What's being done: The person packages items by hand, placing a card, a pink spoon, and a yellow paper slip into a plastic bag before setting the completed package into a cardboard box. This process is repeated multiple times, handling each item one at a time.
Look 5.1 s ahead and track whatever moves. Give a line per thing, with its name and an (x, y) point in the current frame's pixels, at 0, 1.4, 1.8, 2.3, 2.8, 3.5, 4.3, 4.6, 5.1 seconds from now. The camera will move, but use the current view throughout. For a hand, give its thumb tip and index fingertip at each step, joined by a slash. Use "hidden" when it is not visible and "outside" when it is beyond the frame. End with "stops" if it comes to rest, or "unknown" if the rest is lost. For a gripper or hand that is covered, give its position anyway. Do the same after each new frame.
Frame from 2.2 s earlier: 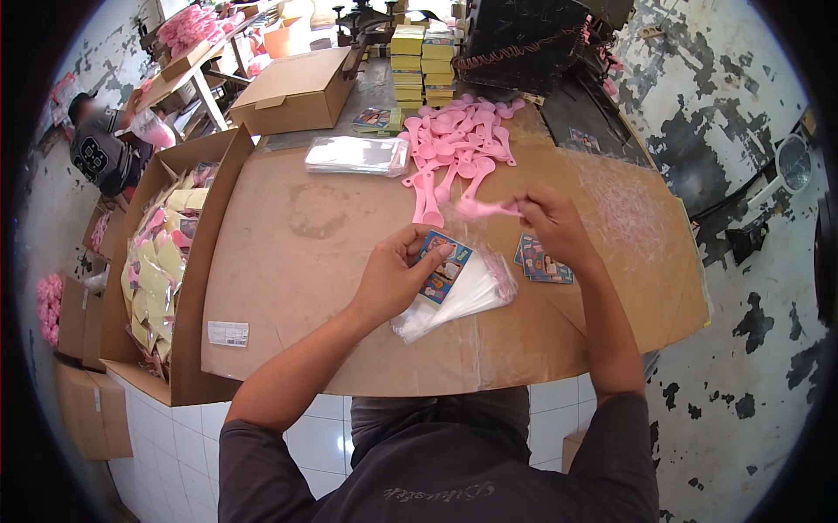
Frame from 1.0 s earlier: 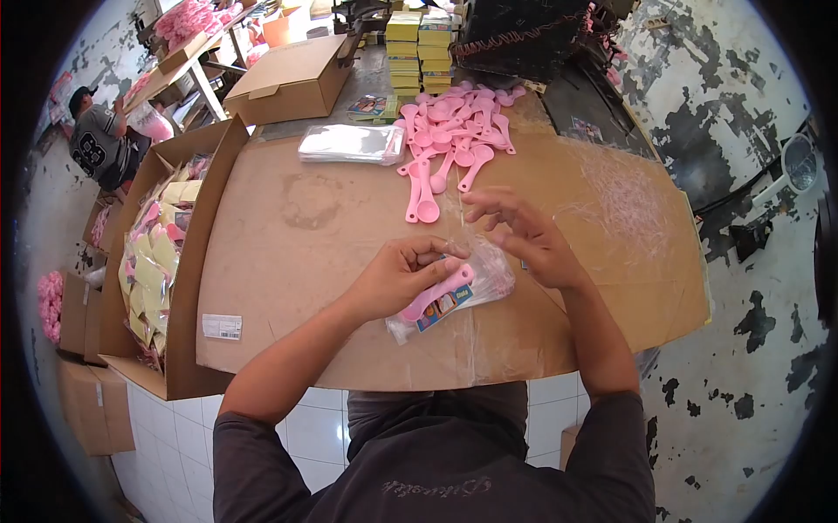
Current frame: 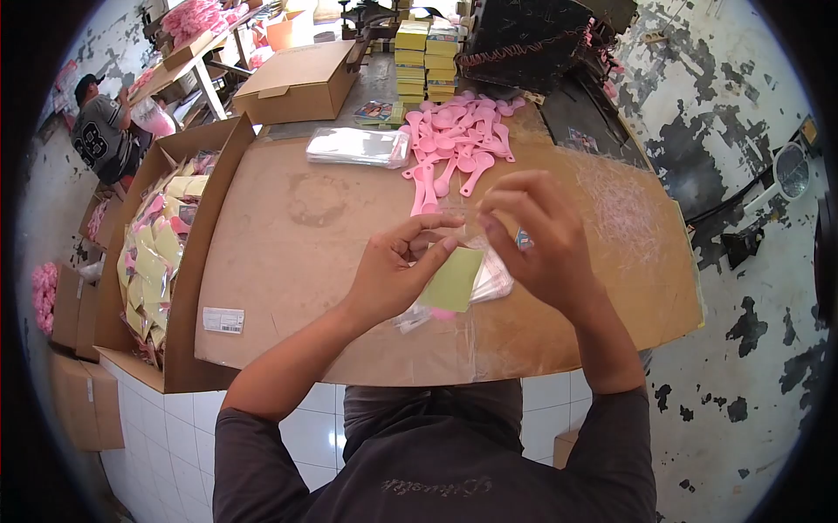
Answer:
blue printed card with yellow back: (452, 280) (453, 276) (448, 274) (464, 258) (465, 269) (463, 265) hidden hidden hidden
pink plastic spoon: (443, 314) (454, 308) (460, 300) (468, 289) (469, 299) (464, 301) hidden hidden hidden
clear plastic bag: (452, 276) (453, 274) (448, 272) (464, 260) (465, 269) (463, 268) hidden hidden hidden
blue printed card with yellow back: (546, 257) (546, 257) (546, 257) hidden hidden hidden (549, 257) (550, 257) (502, 275)
left hand: (452, 246)/(458, 224) (444, 235)/(449, 207) (442, 232)/(447, 209) (443, 233)/(447, 216) (440, 246)/(450, 234) (441, 242)/(451, 229) (373, 215)/(390, 210) (457, 261)/(449, 242) (441, 236)/(445, 229)
right hand: (490, 222)/(488, 205) (610, 209)/(602, 179) (585, 185)/(583, 165) (481, 238)/(472, 224) (489, 240)/(481, 237) (485, 252)/(476, 229) (551, 256)/(548, 234) (550, 250)/(552, 234) (498, 267)/(495, 257)

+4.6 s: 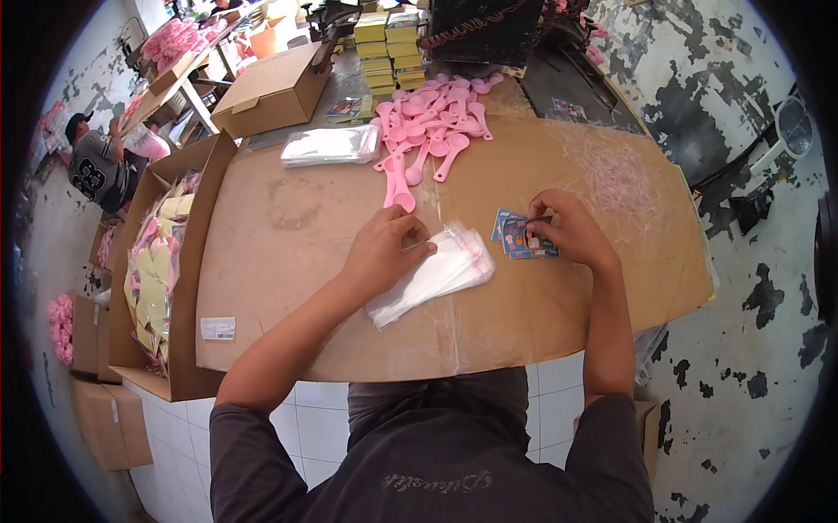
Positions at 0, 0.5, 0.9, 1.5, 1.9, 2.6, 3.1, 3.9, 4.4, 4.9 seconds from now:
blue printed card with yellow back: (529, 237) (472, 262) (485, 222) (419, 239) (388, 241) (413, 270) (407, 276) hidden hidden hidden
pink plastic spoon: (402, 184) (402, 184) (402, 184) (402, 184) (399, 179) (458, 194) (445, 218) (314, 337) (487, 188) (464, 248)
clear plastic bag: (429, 272) (417, 272) (427, 268) (412, 257) (388, 247) (410, 276) (405, 282) (310, 334) (485, 190) (467, 246)
left hand: (431, 250)/(422, 231) (408, 226)/(413, 219) (430, 242)/(434, 244) (412, 235)/(419, 230) (388, 213)/(395, 213) (419, 244)/(424, 237) (421, 246)/(426, 237) (338, 320)/(323, 280) outside (366, 508)/(350, 514)
right hand: (533, 229)/(534, 211) (472, 252)/(469, 242) (489, 212)/(485, 202) (446, 237)/(441, 208) (404, 187)/(401, 178) (453, 200)/(465, 150) (445, 210)/(465, 173) (461, 250)/(456, 242) (511, 177)/(511, 166) (500, 196)/(501, 192)

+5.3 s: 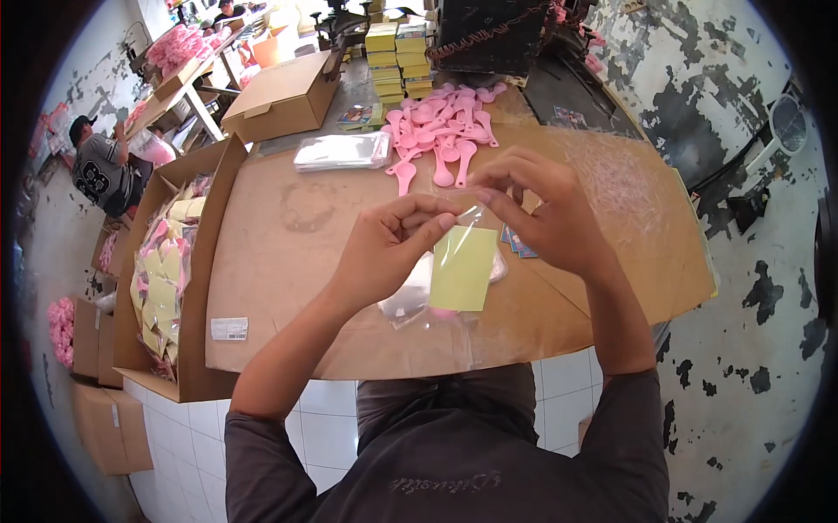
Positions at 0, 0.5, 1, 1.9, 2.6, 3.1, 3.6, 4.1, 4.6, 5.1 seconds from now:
blue printed card with yellow back: (462, 268) (447, 271) (437, 258) (446, 241) (450, 252) (454, 256) (446, 251) hidden hidden hidden
pink plastic spoon: (443, 312) (423, 297) (431, 292) (442, 277) (445, 288) (449, 293) (445, 292) hidden hidden hidden
clear plastic bag: (460, 267) (441, 267) (437, 255) (446, 246) (450, 255) (454, 260) (446, 256) hidden hidden hidden
blue printed card with yellow back: (522, 245) (522, 245) (522, 245) (522, 245) (522, 245) (522, 245) (522, 245) (538, 232) (525, 211) (487, 245)
left hand: (445, 219)/(456, 202) (446, 231)/(446, 206) (419, 225)/(425, 208) (423, 220)/(427, 208) (427, 223)/(434, 216) (430, 229)/(438, 222) (424, 246)/(428, 232) (368, 245)/(368, 222) (435, 251)/(432, 243) (416, 229)/(420, 215)
right hand: (484, 200)/(482, 182) (455, 215)/(457, 199) (607, 176)/(600, 174) (460, 230)/(448, 213) (471, 220)/(460, 217) (473, 229)/(465, 223) (477, 240)/(463, 219) (532, 230)/(529, 209) (526, 211)/(525, 205) (483, 251)/(479, 245)

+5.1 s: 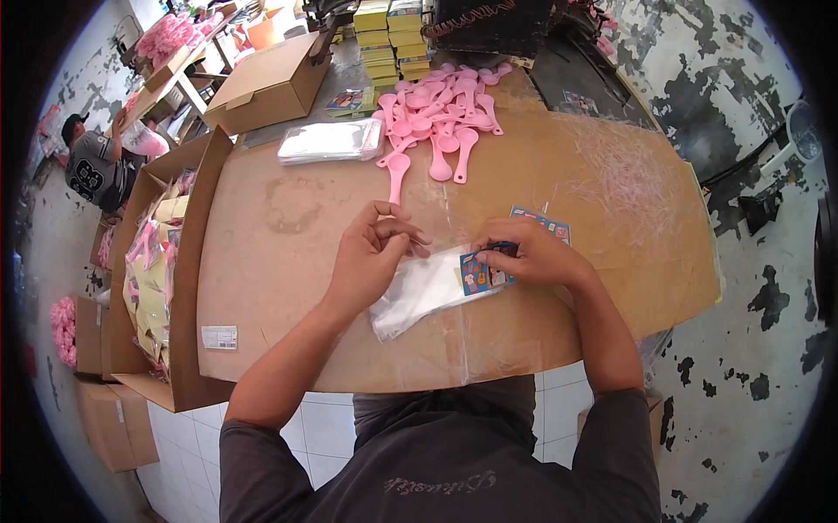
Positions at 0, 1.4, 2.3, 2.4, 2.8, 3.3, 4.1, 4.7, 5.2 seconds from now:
blue printed card with yellow back: (487, 269) (428, 267) (422, 279) (424, 282) (425, 287) (418, 293) (399, 305) (403, 285) (425, 277)
pink plastic spoon: (463, 152) (463, 152) (465, 207) (465, 211) (424, 273) (448, 267) (438, 269) (431, 245) (441, 236)
clear plastic bag: (427, 285) (422, 280) (419, 286) (421, 287) (423, 283) (424, 284) (405, 294) (410, 266) (428, 262)
left hand: (408, 234)/(412, 218) (430, 250)/(434, 226) (433, 253)/(439, 234) (433, 253)/(440, 237) (430, 245)/(439, 235) (420, 245)/(425, 208) (417, 247)/(426, 214) (404, 235)/(409, 205) (410, 219)/(420, 203)
right hand: (483, 259)/(479, 251) (465, 246)/(456, 235) (469, 187)/(472, 148) (469, 192)/(475, 154) (461, 222)/(452, 204) (466, 227)/(468, 217) (430, 235)/(423, 212) (575, 201)/(571, 205) (524, 218)/(516, 195)

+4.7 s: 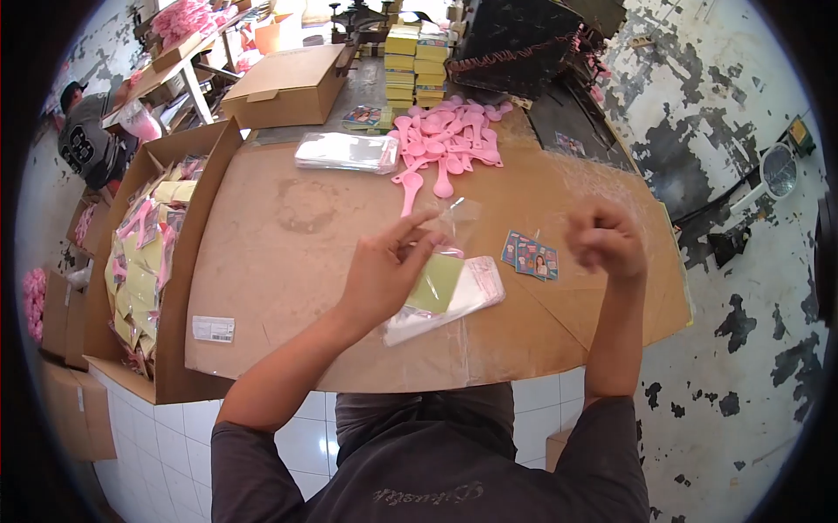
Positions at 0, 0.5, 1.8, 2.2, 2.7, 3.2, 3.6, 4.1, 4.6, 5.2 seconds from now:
blue printed card with yellow back: (433, 282) (450, 276) (452, 281) (451, 281) (422, 261) hidden hidden hidden hidden hidden
pink plastic spoon: (453, 252) (461, 245) (454, 249) (461, 247) (440, 304) hidden hidden hidden hidden hidden
clear plastic bag: (436, 268) (451, 265) (452, 287) (451, 288) (423, 265) hidden hidden hidden hidden hidden
blue printed card with yellow back: (536, 259) (536, 259) (536, 259) (536, 259) (536, 258) (537, 256) (543, 224) (497, 285) (496, 288) (495, 256)
clear plastic bag: hidden hidden hidden hidden hidden (455, 298) (451, 295) (438, 295) (436, 293) (449, 261)
left hand: (431, 241)/(435, 216) (441, 227)/(445, 215) (424, 256)/(435, 246) (429, 253)/(434, 244) (403, 257)/(405, 249) (402, 264)/(399, 236) (446, 277)/(443, 260) (432, 259)/(434, 251) (433, 258)/(433, 249) (440, 254)/(437, 237)
right hand: (577, 222)/(574, 225) (528, 237)/(522, 218) (477, 254)/(465, 248) (472, 255)/(463, 236) (498, 250)/(489, 226) (540, 261)/(541, 239) (546, 224)/(547, 214) (494, 282)/(487, 273) (494, 286)/(485, 274) (497, 251)/(493, 243)

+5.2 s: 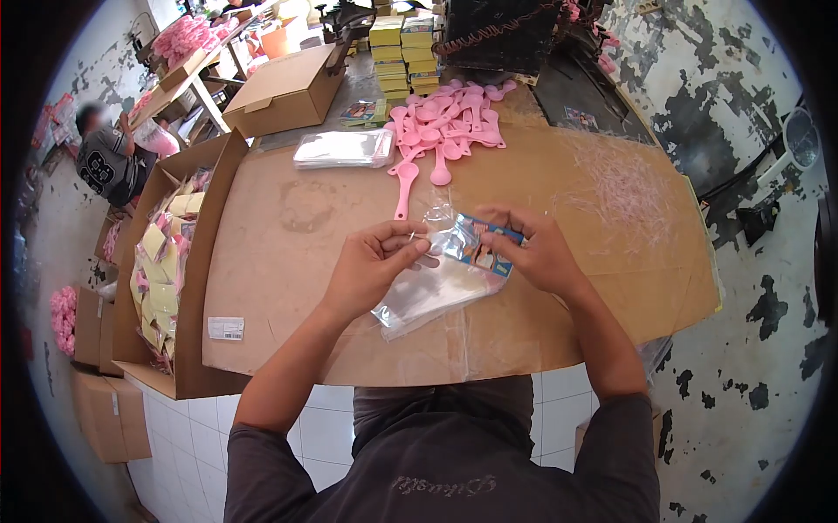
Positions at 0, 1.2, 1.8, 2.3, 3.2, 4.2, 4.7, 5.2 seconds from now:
blue printed card with yellow back: (484, 245) (465, 246) (470, 242) (466, 243) (461, 242) (406, 258) (398, 259) (418, 288)
pink plastic spoon: (405, 187) (405, 187) (405, 187) (405, 187) (405, 187) (405, 187) (422, 199) (444, 214)
clear plastic bag: (435, 252) (415, 282) (421, 287) (421, 287) (422, 285) (404, 267) (398, 258) (416, 291)
left hand: (424, 246)/(425, 227) (426, 248)/(430, 228) (434, 258)/(437, 237) (435, 260)/(439, 245) (434, 258)/(432, 232) (413, 241)/(410, 219) (405, 234)/(395, 203) (426, 250)/(429, 232)
right hand: (488, 238)/(484, 231) (467, 242)/(458, 226) (472, 238)/(461, 224) (470, 234)/(461, 219) (461, 231)/(462, 219) (446, 233)/(432, 217) (422, 211)/(406, 192) (442, 197)/(447, 158)

